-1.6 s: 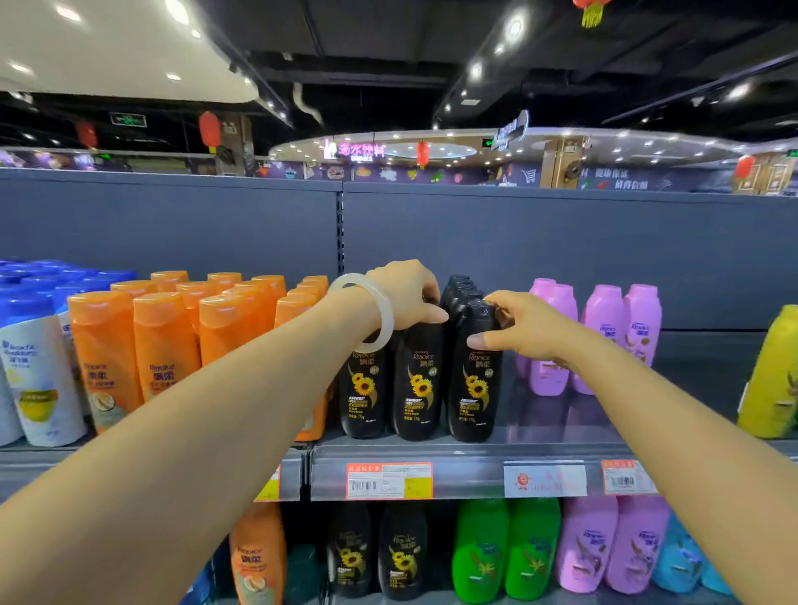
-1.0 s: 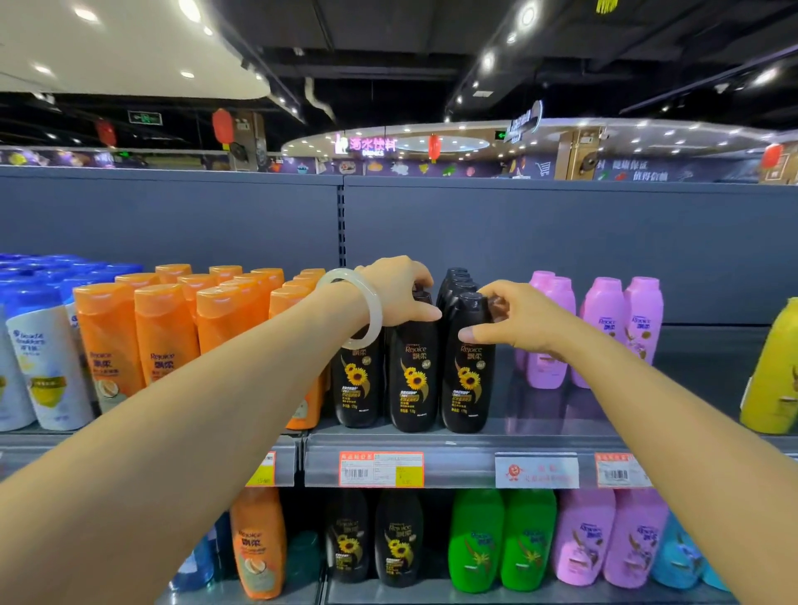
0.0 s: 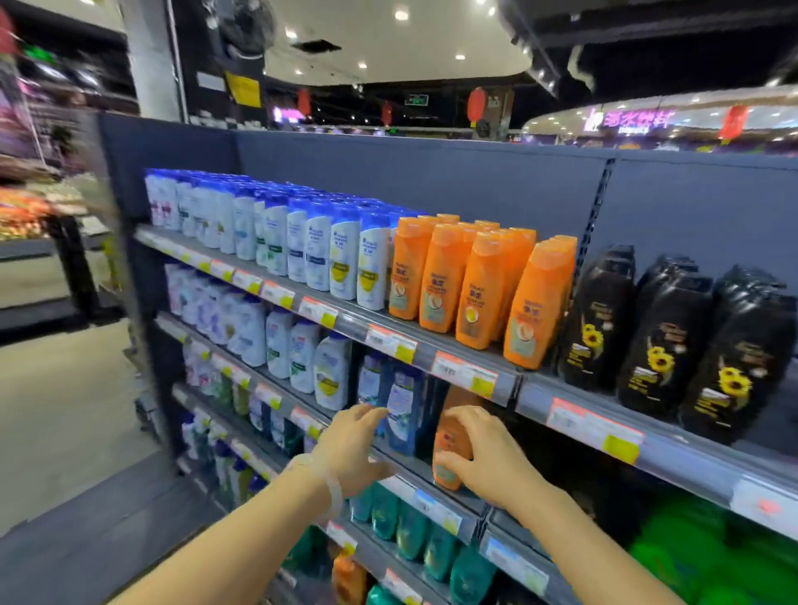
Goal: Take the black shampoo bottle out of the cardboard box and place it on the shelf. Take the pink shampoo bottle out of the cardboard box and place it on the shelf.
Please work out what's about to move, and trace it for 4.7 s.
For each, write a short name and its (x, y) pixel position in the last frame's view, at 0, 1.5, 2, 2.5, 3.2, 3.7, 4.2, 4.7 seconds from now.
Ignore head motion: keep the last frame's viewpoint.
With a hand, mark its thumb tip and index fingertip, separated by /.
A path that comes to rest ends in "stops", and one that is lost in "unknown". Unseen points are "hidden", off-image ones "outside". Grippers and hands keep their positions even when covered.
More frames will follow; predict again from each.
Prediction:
pink shampoo bottle: hidden outside outside outside outside (189, 474) (227, 460) outside
pink shampoo bottle: hidden outside outside outside outside (231, 511) (291, 558) outside
left hand: (398, 460)/(390, 400) (80, 578)/(90, 572) outside outside outside (188, 505)/(196, 482) (226, 530)/(252, 465) outside
right hand: (430, 447)/(439, 404) outside outside outside outside (192, 515)/(241, 509) (239, 543)/(308, 548) outside

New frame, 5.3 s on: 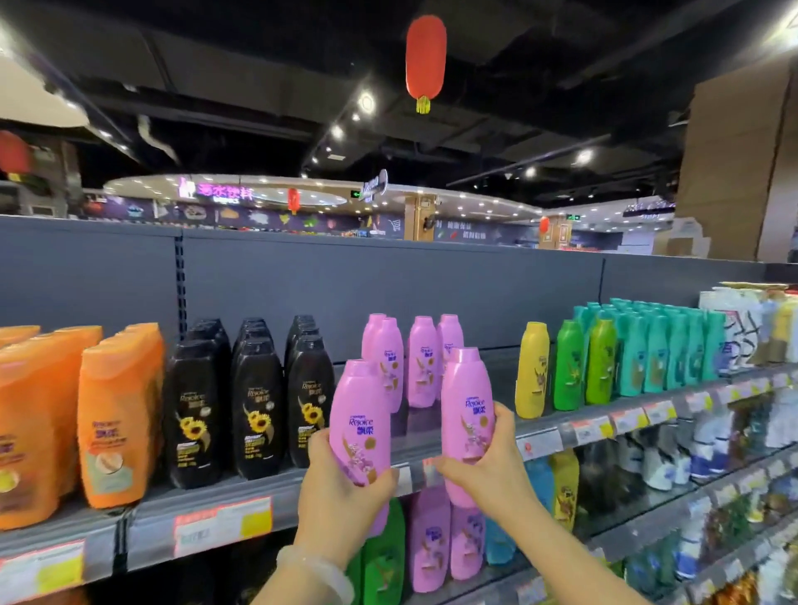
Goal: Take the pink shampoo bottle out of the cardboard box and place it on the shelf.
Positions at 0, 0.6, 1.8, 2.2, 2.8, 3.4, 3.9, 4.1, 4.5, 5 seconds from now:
pink shampoo bottle: (360, 443) (384, 401) (396, 370) stops
pink shampoo bottle: (468, 424) (431, 373) (425, 370) (425, 372) (424, 371) (424, 365) (428, 356) stops
left hand: (396, 474)/(353, 440) (410, 428)/(376, 398) (413, 386)/(385, 374) (404, 396)/(382, 378) (401, 400)/(376, 377) (401, 402)/(362, 369) (346, 521)/(325, 495) outside unknown
right hand: (435, 461)/(473, 404) (410, 393)/(436, 368) (410, 406)/(442, 376) (414, 406)/(440, 378) (415, 404)/(439, 379) (419, 401)/(446, 370) (370, 469)/(363, 443) outside unknown

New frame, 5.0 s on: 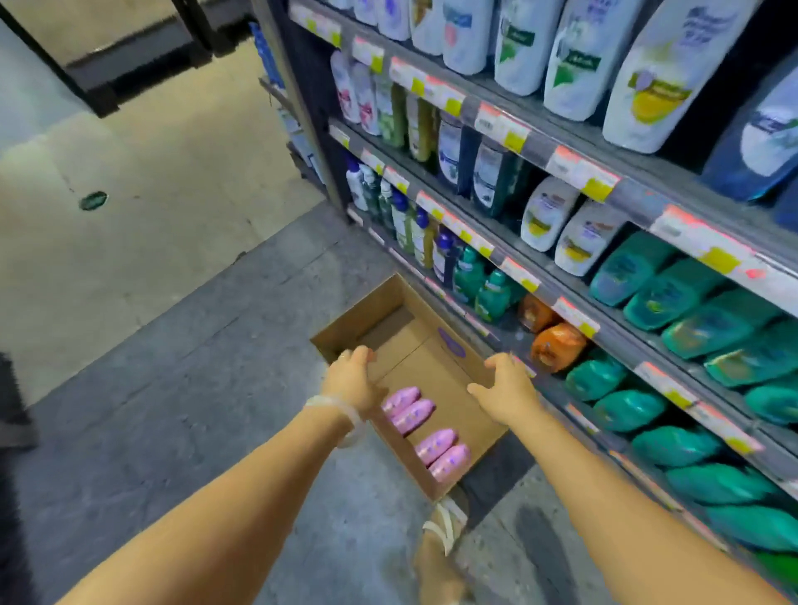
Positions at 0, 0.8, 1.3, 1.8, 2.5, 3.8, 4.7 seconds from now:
pink shampoo bottle: (398, 403) (404, 394) (415, 377) (412, 369) (504, 187) hidden hidden
pink shampoo bottle: (413, 417) (416, 410) (429, 391) (437, 386) (599, 264) hidden hidden
left hand: (380, 386)/(372, 358) (397, 397)/(396, 384) (411, 388)/(408, 376) (414, 385)/(408, 369) (516, 238)/(494, 189) unknown
right hand: (468, 384)/(486, 364) (402, 408)/(418, 419) (416, 394)/(437, 398) (420, 388)/(443, 390) (539, 268)/(618, 274) unknown

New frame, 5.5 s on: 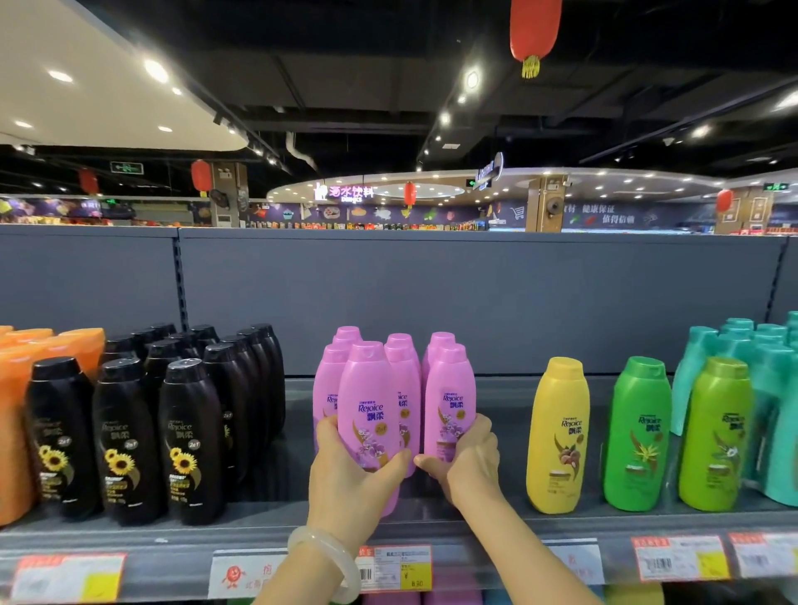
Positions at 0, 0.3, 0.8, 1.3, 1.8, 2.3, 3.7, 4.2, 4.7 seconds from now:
pink shampoo bottle: (369, 424) (370, 423) (432, 421) (455, 425) (456, 429) (462, 432) stops
pink shampoo bottle: (449, 409) (450, 364) stops
left hand: (411, 455)/(364, 419) (409, 452)/(364, 420) (462, 446)/(429, 419) (463, 477)/(440, 458) (473, 480)/(443, 464) (463, 486)/(424, 435) unknown
right hand: (417, 455)/(467, 420) (445, 446)/(485, 405) (438, 436)/(437, 417) (454, 468)/(459, 431) (456, 470)/(458, 430) (472, 472)/(486, 428) outside outside outside

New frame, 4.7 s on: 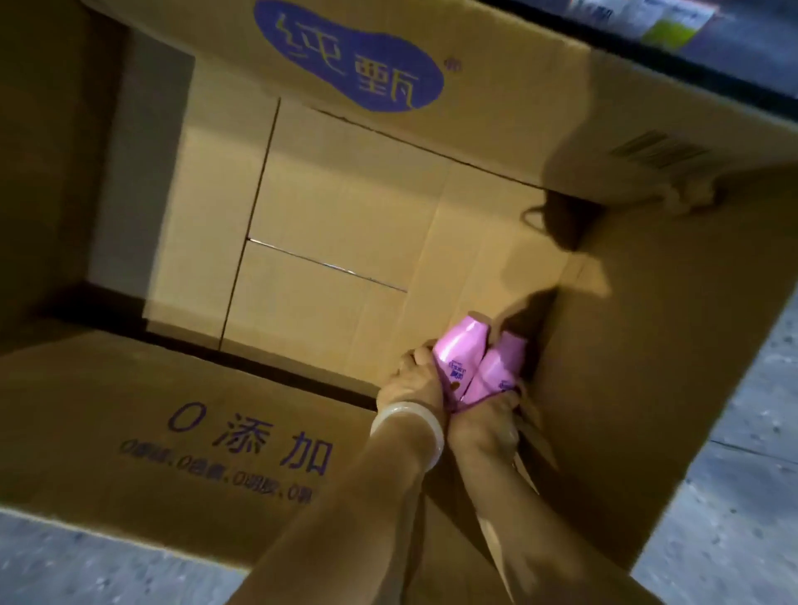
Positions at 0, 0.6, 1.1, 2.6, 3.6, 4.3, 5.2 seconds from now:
pink shampoo bottle: (456, 362) (384, 244) hidden hidden hidden hidden hidden
pink shampoo bottle: (495, 373) (464, 264) hidden hidden hidden hidden hidden
left hand: (443, 386)/(420, 355) (403, 288)/(362, 260) unknown
right hand: (466, 395)/(512, 394) (438, 298)/(492, 257) unknown

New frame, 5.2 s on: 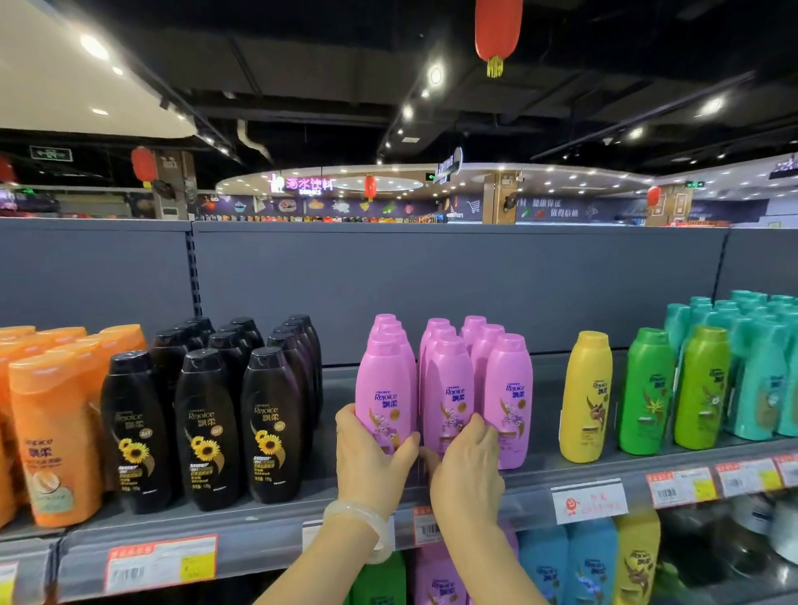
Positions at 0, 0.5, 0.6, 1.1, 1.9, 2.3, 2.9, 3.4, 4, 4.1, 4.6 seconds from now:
left hand: (418, 436)/(374, 410) (419, 435)/(372, 413) (418, 438)/(370, 419) (415, 447)/(380, 424) (405, 450)/(389, 426) (409, 455)/(383, 422) (407, 453)/(387, 429) (400, 452)/(387, 431) (407, 455)/(390, 425) (405, 455)/(389, 426) (403, 451)/(383, 421)
right hand: (421, 436)/(476, 407) (427, 440)/(478, 406) (428, 441)/(477, 406) (426, 443)/(477, 407) (434, 445)/(477, 407) (446, 456)/(476, 425) (480, 447)/(516, 415) (477, 446)/(516, 412) (474, 453)/(515, 413) (474, 455)/(516, 414) (460, 332)/(472, 313)

